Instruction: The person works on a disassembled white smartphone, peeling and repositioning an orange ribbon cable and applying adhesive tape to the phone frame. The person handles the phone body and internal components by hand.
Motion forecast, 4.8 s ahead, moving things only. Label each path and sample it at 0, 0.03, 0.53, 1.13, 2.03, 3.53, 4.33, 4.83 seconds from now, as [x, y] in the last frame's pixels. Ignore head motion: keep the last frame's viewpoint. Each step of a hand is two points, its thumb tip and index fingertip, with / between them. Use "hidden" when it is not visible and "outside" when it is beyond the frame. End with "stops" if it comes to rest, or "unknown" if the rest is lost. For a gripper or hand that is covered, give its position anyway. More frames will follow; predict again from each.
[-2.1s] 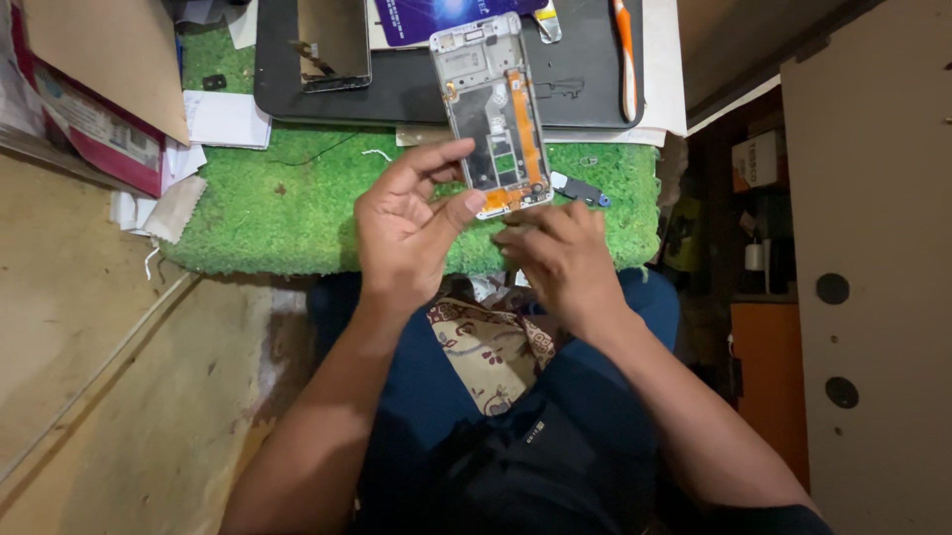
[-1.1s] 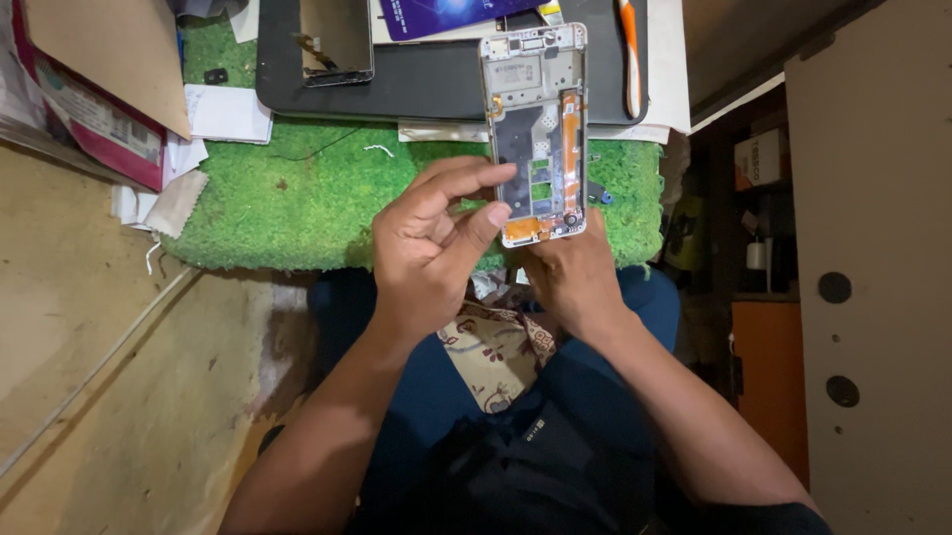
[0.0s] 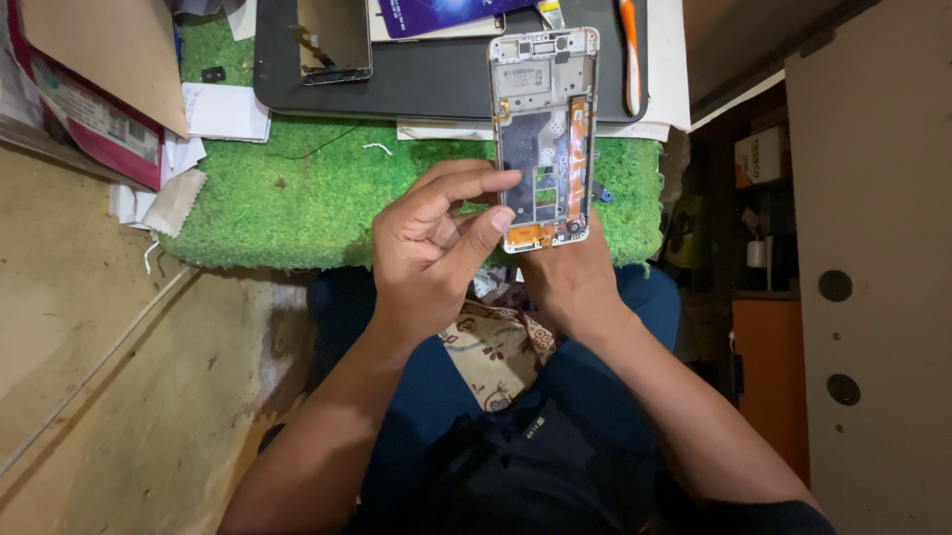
white smartphone frame with orange ribbon cable: [544, 140] [544, 140] [488, 120] [471, 112] [479, 116] [551, 157] [569, 174] [572, 174]
left hand: [505, 215]/[512, 176] [505, 215]/[512, 176] [476, 189]/[468, 147] [457, 175]/[441, 125] [458, 176]/[422, 110] [514, 220]/[511, 126] [525, 264]/[537, 142] [518, 274]/[535, 150]
right hand: [529, 246]/[502, 218] [529, 245]/[502, 218] [508, 251]/[507, 225] [487, 253]/[480, 233] [510, 250]/[514, 244] [546, 257]/[547, 249] [549, 278]/[552, 265] [543, 278]/[549, 265]

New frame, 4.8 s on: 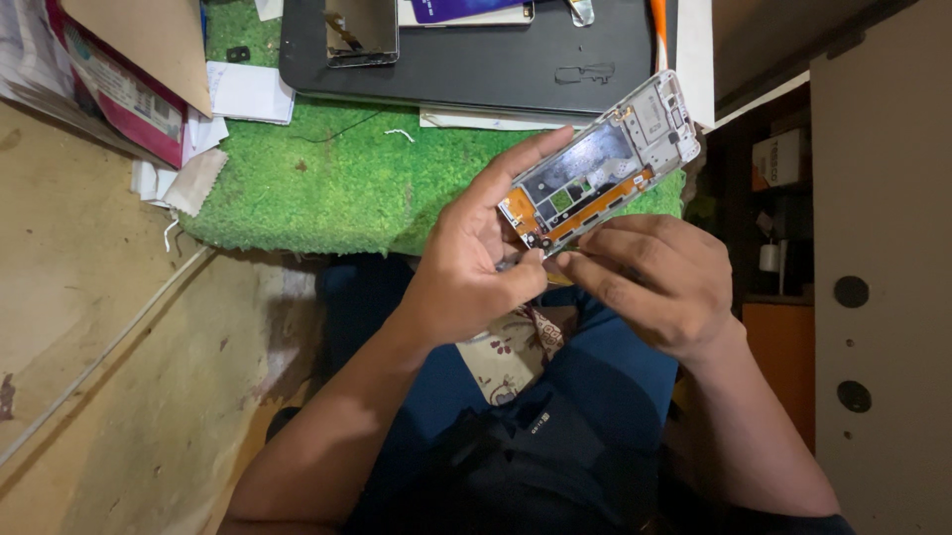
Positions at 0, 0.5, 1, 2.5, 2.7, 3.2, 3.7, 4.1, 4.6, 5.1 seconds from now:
white smartphone frame with orange ribbon cable: [598, 166] [602, 167] [603, 169] [591, 121] [590, 121] [602, 137] [612, 144] [607, 140] [610, 145] [619, 157]
thin black antenna cable: hidden hidden hidden [575, 232] [589, 229] [575, 251] [568, 253] hidden hidden hidden
left hand: [538, 265]/[562, 141] [542, 269]/[566, 136] [544, 268]/[565, 150] [541, 232]/[524, 110] [543, 230]/[527, 107] [546, 251]/[538, 137] [551, 260]/[553, 148] [550, 255]/[546, 149] [550, 262]/[549, 151] [545, 269]/[562, 164]
right hand: [562, 271]/[568, 258] [567, 270]/[567, 255] [569, 271]/[562, 256] [589, 244]/[589, 234] [599, 236]/[607, 216] [585, 252]/[598, 240] [575, 263]/[595, 262] [561, 274]/[578, 260] [558, 271]/[574, 260] [553, 273]/[574, 264]

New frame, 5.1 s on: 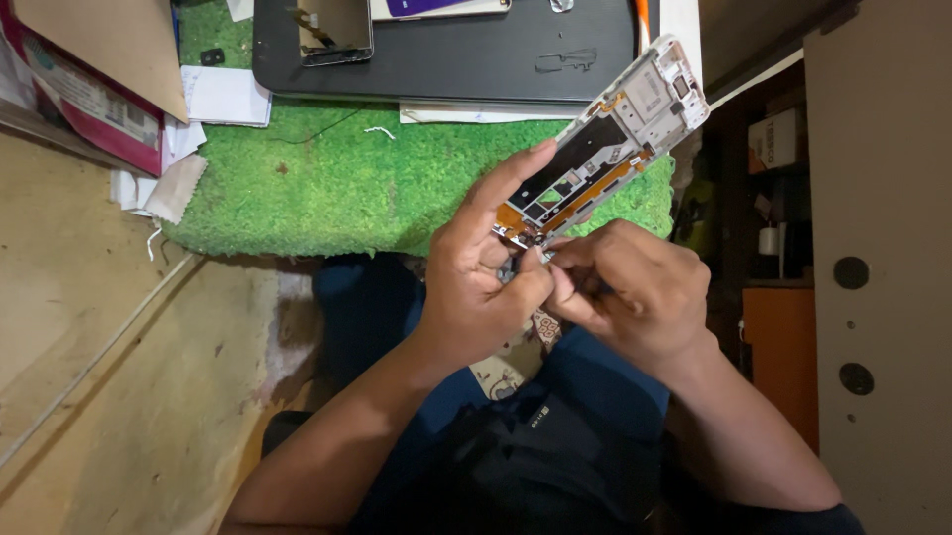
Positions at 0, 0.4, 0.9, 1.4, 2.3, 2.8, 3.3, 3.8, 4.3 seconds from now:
white smartphone frame with orange ribbon cable: [601, 146] [603, 147] [598, 145] [559, 113] [580, 133] [579, 140] [589, 161] [595, 169] [600, 173]
left hand: [532, 263]/[543, 156] [531, 262]/[541, 158] [530, 259]/[534, 158] [513, 234]/[490, 129] [525, 240]/[514, 125] [526, 239]/[519, 116] [533, 253]/[549, 134] [539, 261]/[561, 135] [543, 267]/[569, 142]
right hand: [541, 267]/[561, 257] [541, 268]/[563, 259] [543, 268]/[561, 260] [583, 302]/[582, 291] [651, 195]/[660, 193] [650, 197]/[659, 198] [637, 213]/[663, 207] [630, 220]/[650, 210] [625, 208]/[650, 197]

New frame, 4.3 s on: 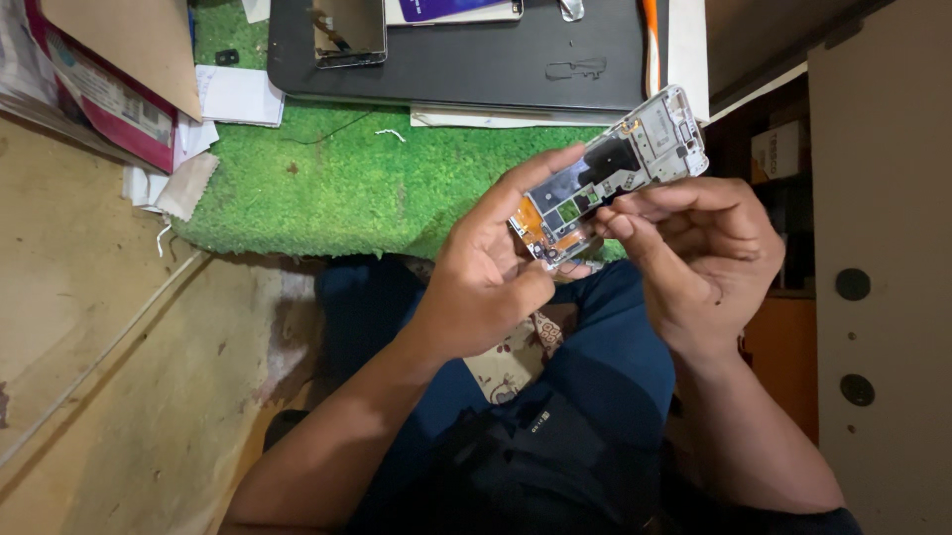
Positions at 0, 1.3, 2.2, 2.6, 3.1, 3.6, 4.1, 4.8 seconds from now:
left hand: [549, 272]/[578, 149] [548, 281]/[582, 161] [549, 284]/[577, 165] [546, 282]/[577, 169] [541, 279]/[576, 177] [538, 272]/[552, 138] [546, 278]/[563, 143] [548, 274]/[568, 160]
right hand: [632, 215]/[657, 205] [633, 231]/[654, 212] [636, 237]/[654, 216] [630, 240]/[650, 219] [622, 242]/[641, 222] [607, 238]/[623, 234] [612, 234]/[633, 237] [617, 235]/[636, 232]

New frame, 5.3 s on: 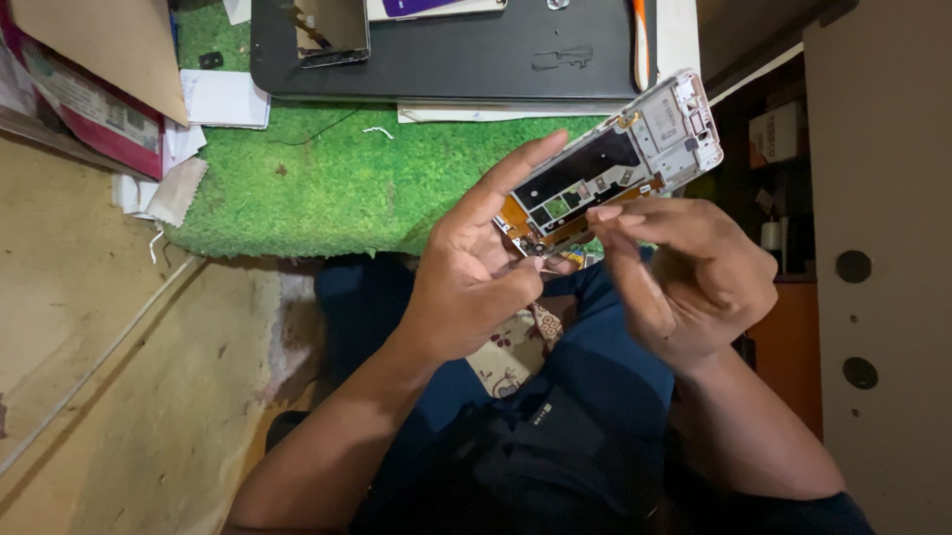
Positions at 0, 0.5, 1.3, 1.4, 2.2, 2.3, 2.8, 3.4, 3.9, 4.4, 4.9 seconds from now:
white smartphone frame with orange ribbon cable: [607, 166] [606, 165] [607, 167] [607, 168] [598, 157] [598, 155] [589, 159] [560, 211] [581, 236] [587, 247] [583, 246]
thin black antenna cable: [591, 224] [586, 223] [585, 226] [582, 228] [577, 228] [578, 228] [607, 214] [649, 191] [581, 214] stops
left hand: [539, 271]/[554, 139] [540, 269]/[552, 145] [535, 269]/[551, 143] [532, 263]/[550, 138] [533, 254]/[541, 134] [535, 254]/[540, 139] [531, 257]/[545, 127] [511, 190]/[521, 182] [548, 221]/[558, 172] [552, 227]/[564, 175] [544, 219]/[563, 186]
right hand: [609, 232]/[624, 224] [616, 233]/[636, 211] [607, 228]/[621, 221] [602, 236]/[614, 227] [588, 235]/[604, 231] [592, 236]/[608, 234] [640, 219]/[660, 193] [667, 184]/[676, 177] [608, 214]/[634, 187] [623, 212]/[653, 189] [610, 217]/[632, 208]

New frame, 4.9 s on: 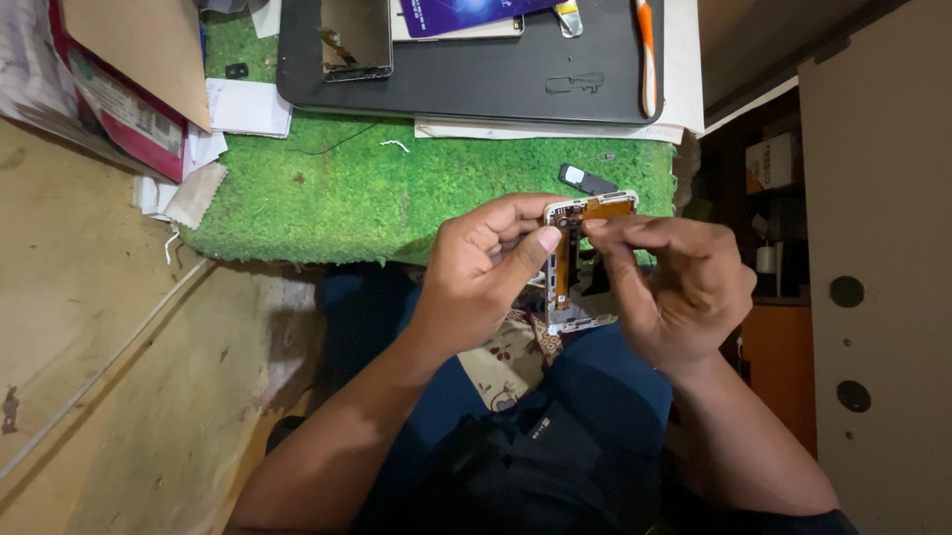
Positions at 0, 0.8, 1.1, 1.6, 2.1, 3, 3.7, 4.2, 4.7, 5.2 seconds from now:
thin black antenna cable: [588, 230] [589, 232] [588, 232] [590, 232] [590, 232] [573, 245] [579, 240] stops
left hand: [554, 234]/[572, 203] [552, 231]/[561, 216] [552, 232]/[558, 222] [550, 234]/[558, 223] [551, 235]/[556, 223] [549, 245]/[548, 236] stops
right hand: [617, 235]/[638, 227] [622, 237]/[640, 235] [620, 236]/[635, 236] [617, 239]/[635, 240] [618, 241]/[633, 243] [601, 244]/[611, 261] [607, 252]/[611, 257] [614, 250]/[628, 261] [621, 247]/[633, 262] [615, 247]/[624, 258]

